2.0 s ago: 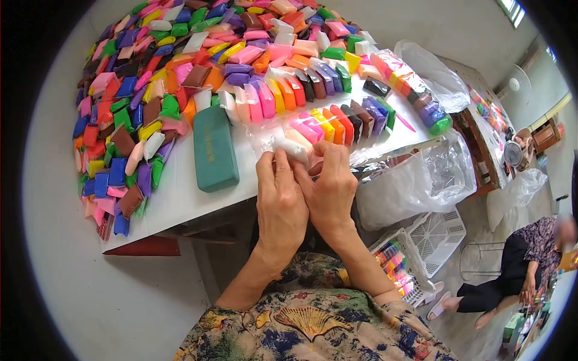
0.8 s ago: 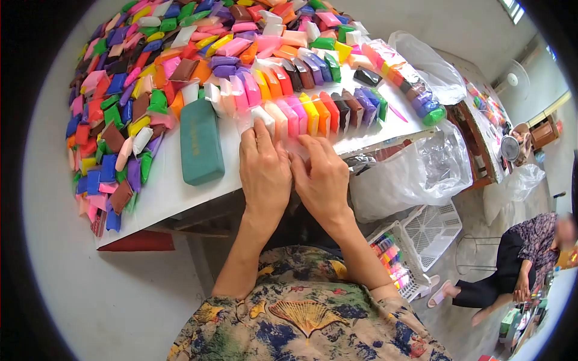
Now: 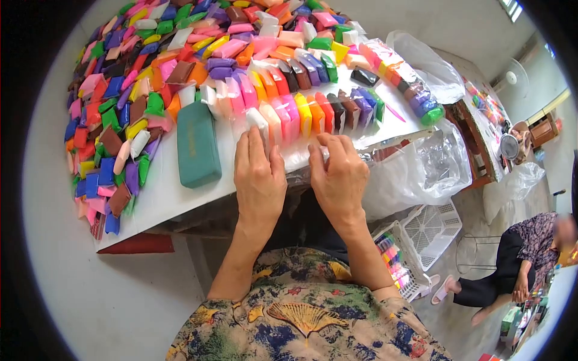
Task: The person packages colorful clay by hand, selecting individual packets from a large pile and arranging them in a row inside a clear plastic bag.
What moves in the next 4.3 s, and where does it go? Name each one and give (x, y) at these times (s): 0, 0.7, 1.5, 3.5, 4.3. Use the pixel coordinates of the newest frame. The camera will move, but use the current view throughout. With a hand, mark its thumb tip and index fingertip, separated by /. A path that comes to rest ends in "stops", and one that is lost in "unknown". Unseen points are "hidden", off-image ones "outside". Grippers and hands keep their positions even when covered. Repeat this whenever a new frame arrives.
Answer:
right hand: (311, 150)/(318, 138) (328, 135)/(332, 136) (356, 124)/(359, 127) unknown

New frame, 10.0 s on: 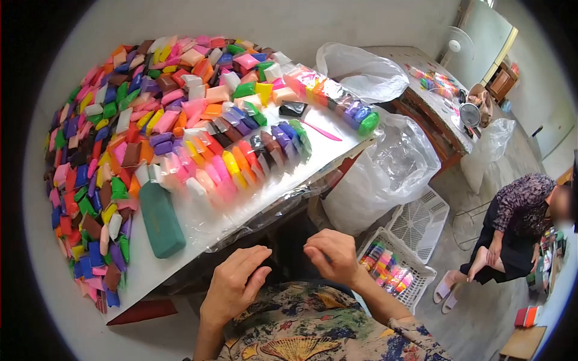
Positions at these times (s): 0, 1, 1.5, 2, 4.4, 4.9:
left hand: (267, 273)/(267, 253) (300, 280)/(298, 279) (286, 262)/(285, 258) (284, 273)/(282, 266) (235, 268)/(229, 263) (234, 284)/(235, 283)
right hand: (304, 247)/(309, 245) (336, 141)/(334, 136) (344, 149)/(347, 143) (361, 159)/(367, 146) (258, 260)/(253, 253) (274, 278)/(274, 275)

